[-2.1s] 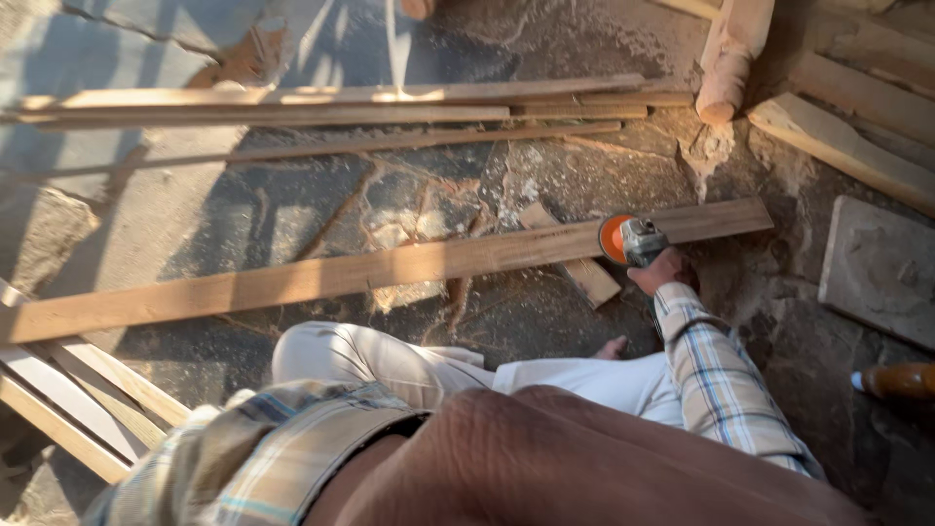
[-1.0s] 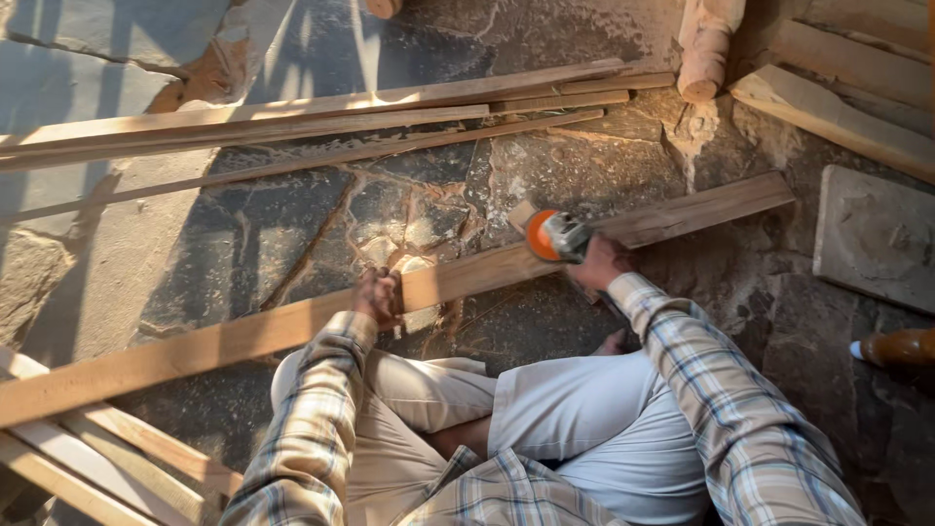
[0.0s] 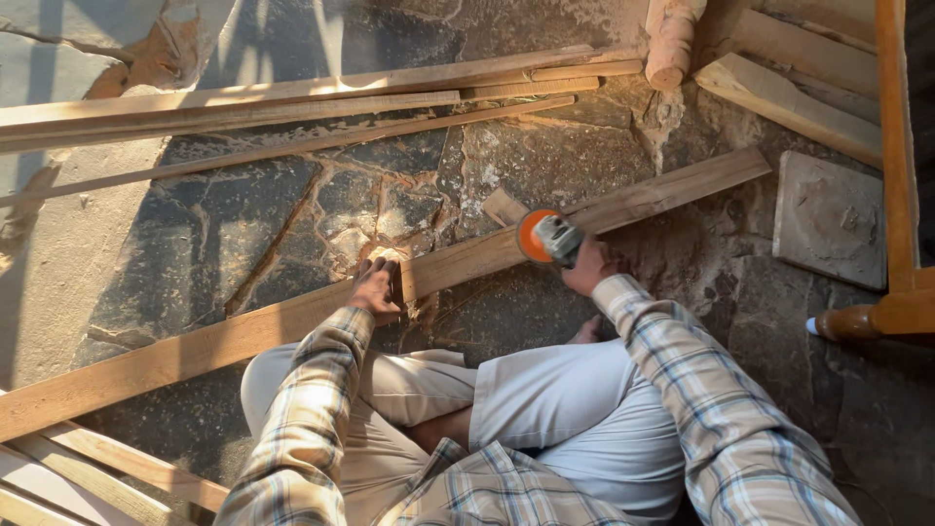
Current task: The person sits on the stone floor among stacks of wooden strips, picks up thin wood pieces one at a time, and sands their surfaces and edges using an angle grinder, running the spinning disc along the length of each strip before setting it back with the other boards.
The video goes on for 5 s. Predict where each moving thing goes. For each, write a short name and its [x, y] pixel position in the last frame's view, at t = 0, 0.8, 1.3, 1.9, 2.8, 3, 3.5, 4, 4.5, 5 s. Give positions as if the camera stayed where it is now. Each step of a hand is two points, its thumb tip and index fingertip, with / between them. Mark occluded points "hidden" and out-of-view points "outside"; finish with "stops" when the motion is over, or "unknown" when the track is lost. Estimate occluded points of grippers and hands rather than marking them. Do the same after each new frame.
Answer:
angle grinder with orange disc: [555, 240] [574, 242] [633, 211] [615, 202] [648, 206] [618, 208] [560, 200] [533, 202] [585, 181] [574, 203]
long flat wooden plank: [394, 285] [407, 280] [408, 284] [404, 282] [427, 254] [429, 254] [419, 259] [424, 257] [425, 259] [431, 255]
left hand: [403, 310]/[399, 260] [404, 308]/[400, 250] [400, 310]/[394, 254] [405, 311]/[397, 260] [493, 258]/[487, 207] [427, 270]/[406, 228] [408, 279]/[375, 250] stops
right hand: [564, 270]/[593, 241] [580, 275]/[607, 248] [619, 240]/[648, 227] [608, 232]/[631, 215] [635, 234]/[671, 217] [608, 239]/[637, 217] [560, 228]/[584, 200] [541, 231]/[566, 200] [586, 215]/[617, 188] [586, 236]/[607, 212]

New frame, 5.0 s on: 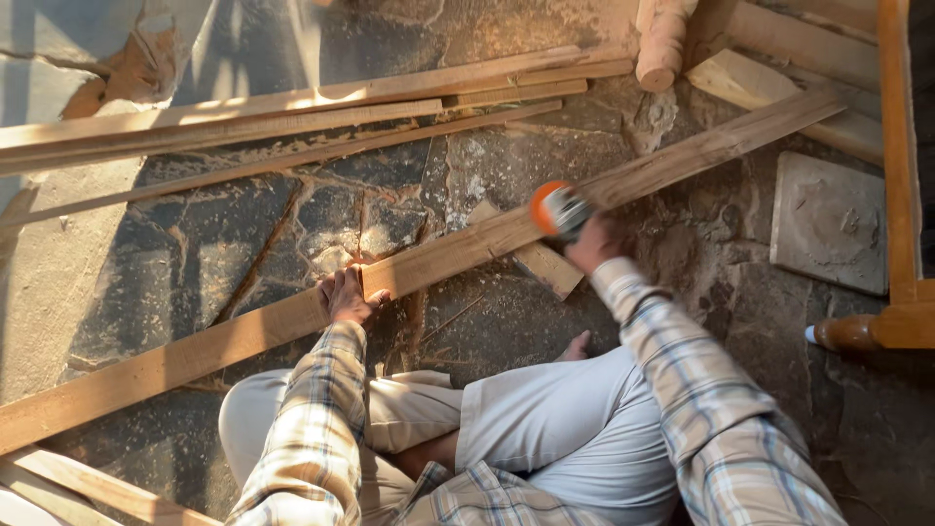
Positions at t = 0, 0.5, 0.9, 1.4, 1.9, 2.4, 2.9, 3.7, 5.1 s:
angle grinder with orange disc: [564, 212] [617, 194] [581, 213] [644, 197] [532, 236] [546, 205] [571, 225] [661, 189] [637, 192]
long flat wooden plank: [421, 266] [419, 266] [420, 264] [422, 266] [419, 265] [418, 265] [424, 265] [427, 264] [441, 285]
left hand: [395, 294]/[361, 266] [396, 295]/[361, 268] [394, 295]/[362, 268] [394, 295]/[363, 264] [396, 293]/[365, 266] [397, 294]/[363, 264] [393, 297]/[361, 266] [367, 332]/[340, 281] [464, 304]/[434, 270]
right hand: [577, 246]/[598, 220] [616, 224]/[647, 200] [585, 246]/[613, 217] [627, 228]/[653, 215] [540, 268]/[569, 233] [547, 241]/[578, 205] [581, 256]/[602, 233] [640, 220]/[667, 203] [632, 226]/[651, 202]

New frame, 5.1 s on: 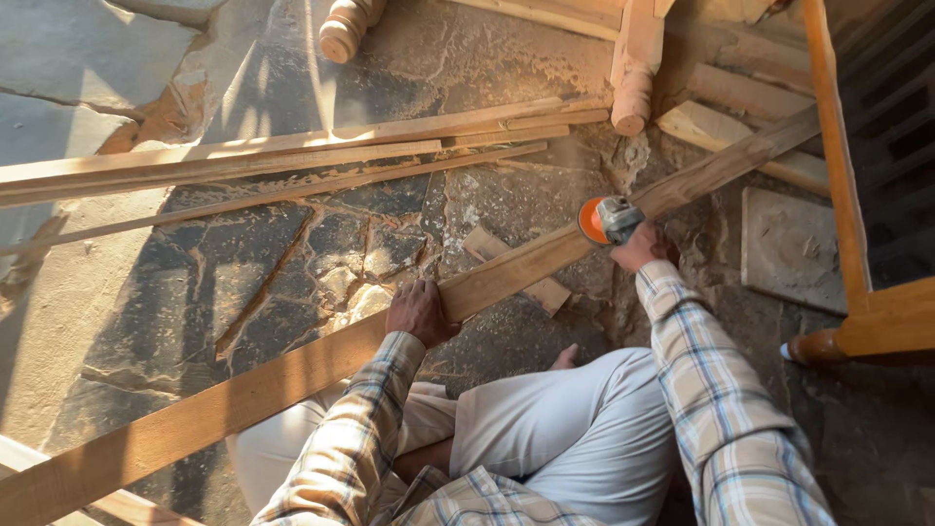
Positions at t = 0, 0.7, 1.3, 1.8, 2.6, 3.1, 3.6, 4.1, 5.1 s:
angle grinder with orange disc: [615, 221] [588, 227] [548, 264] [630, 240] [558, 249] [685, 214] [725, 259] [686, 223] [617, 237]
long flat wooden plank: [438, 304] [434, 308] [444, 303] [447, 300] [449, 300] [455, 301] [472, 287] [459, 312] [419, 275]
left hand: [460, 322]/[432, 290] [459, 326]/[431, 296] [459, 327]/[431, 297] [459, 326]/[432, 294] [459, 329]/[432, 295] [456, 333]/[429, 295] [331, 394]/[294, 353] [356, 386]/[327, 354] [421, 316]/[404, 261]
right hand: [612, 251]/[628, 230] [595, 259]/[615, 233] [577, 300]/[592, 267] [629, 278]/[651, 255] [581, 281]/[600, 247] [675, 252]/[698, 237] [712, 292]/[740, 288] [677, 265]/[702, 249] [614, 270]/[639, 250]

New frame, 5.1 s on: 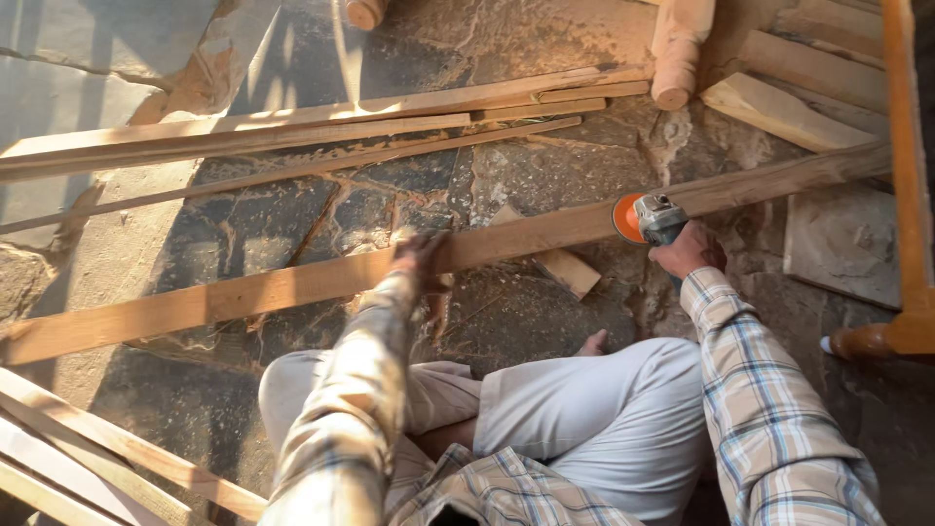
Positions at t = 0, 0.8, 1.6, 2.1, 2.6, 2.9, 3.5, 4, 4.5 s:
angle grinder with orange disc: [654, 219] [586, 227] [548, 253] [589, 256] [568, 245] [557, 235] [673, 226] [683, 239] [603, 236]
long flat wooden plank: [446, 253] [455, 278] [449, 273] [446, 274] [445, 274] [448, 274] [457, 273] [459, 273] [465, 272]
left hand: [447, 294]/[431, 238] [373, 329]/[357, 292] [377, 323]/[364, 290] [379, 317]/[368, 288] [380, 314]/[369, 288] [385, 312]/[368, 286] [376, 315]/[361, 290] [377, 316]/[358, 287] [375, 315]/[361, 294]
right hand: [650, 254]/[676, 234] [590, 256]/[621, 224] [559, 283]/[586, 254] [591, 288]/[623, 259] [561, 274]/[603, 245] [563, 268]/[592, 234] [656, 258]/[681, 243] [663, 266]/[689, 247] [609, 265]/[634, 244]

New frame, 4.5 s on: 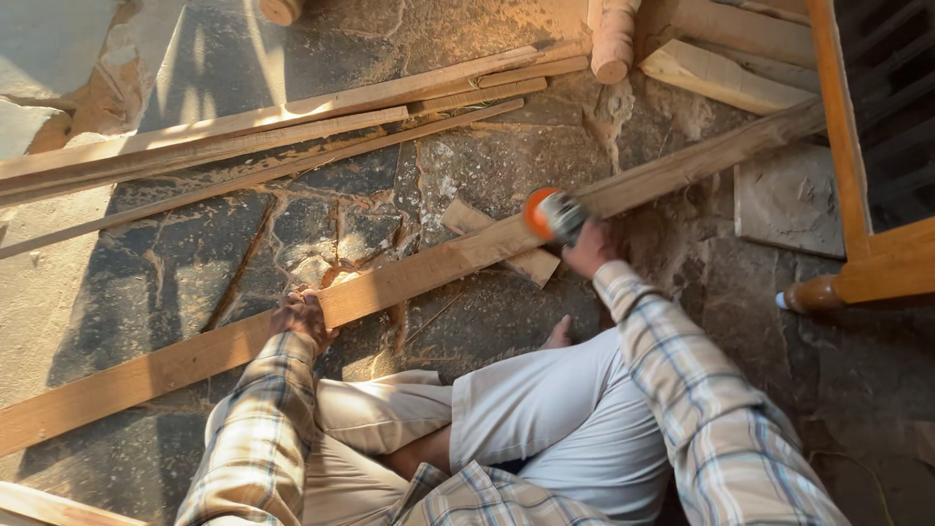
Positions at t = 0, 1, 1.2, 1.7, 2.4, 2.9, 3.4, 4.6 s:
angle grinder with orange disc: [558, 218] [557, 220] [623, 201] [545, 209] [645, 168] [641, 170] [670, 165] [655, 182]
long flat wooden plank: [424, 270] [419, 271] [419, 272] [422, 273] [426, 270] [430, 276] [475, 311] [462, 266]
left hand: [333, 327]/[317, 308] [322, 327]/[308, 312] [332, 325]/[317, 308] [333, 332]/[302, 304] [313, 334]/[296, 300] [301, 365]/[278, 323] [201, 424]/[166, 426] [405, 273]/[388, 284]
right hand: [567, 246]/[589, 222] [567, 253]/[584, 232] [612, 236]/[629, 221] [553, 237]/[567, 213] [624, 202]/[656, 191] [622, 209]/[650, 197] [641, 197]/[672, 184] [635, 220]/[666, 208]

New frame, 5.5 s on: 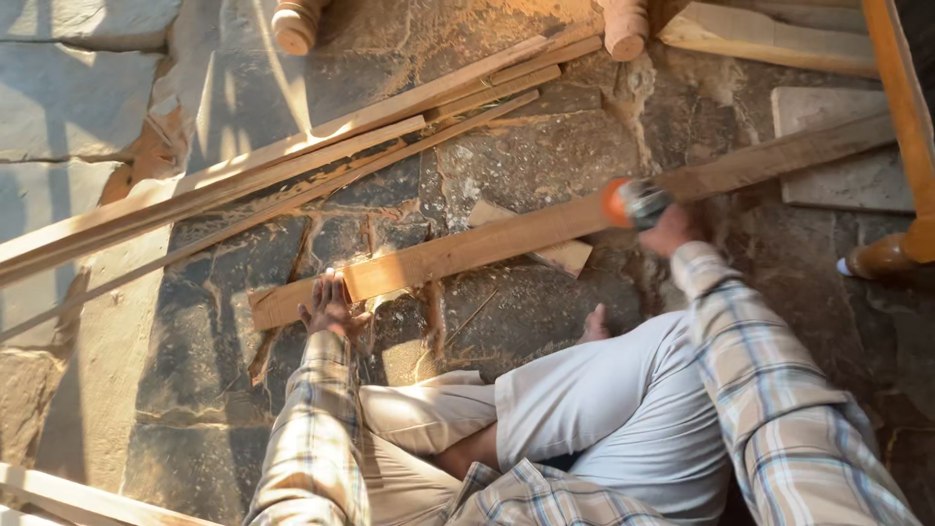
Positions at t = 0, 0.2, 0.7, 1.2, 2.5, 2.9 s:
angle grinder with orange disc: [638, 203] [566, 215] [667, 180] [685, 193] [745, 163] [670, 201]
long flat wooden plank: [555, 225] [551, 226] [544, 232] [535, 238] stops
left hand: [379, 310]/[341, 267] [373, 300]/[342, 267] [380, 305]/[343, 274] [376, 309]/[341, 278] [401, 301]/[356, 278] [400, 303]/[354, 278]
right hand: [632, 238]/[652, 217] [570, 247]/[591, 226] [663, 210]/[683, 190] [694, 225]/[725, 195] [727, 201]/[750, 189] [673, 238]/[697, 215]

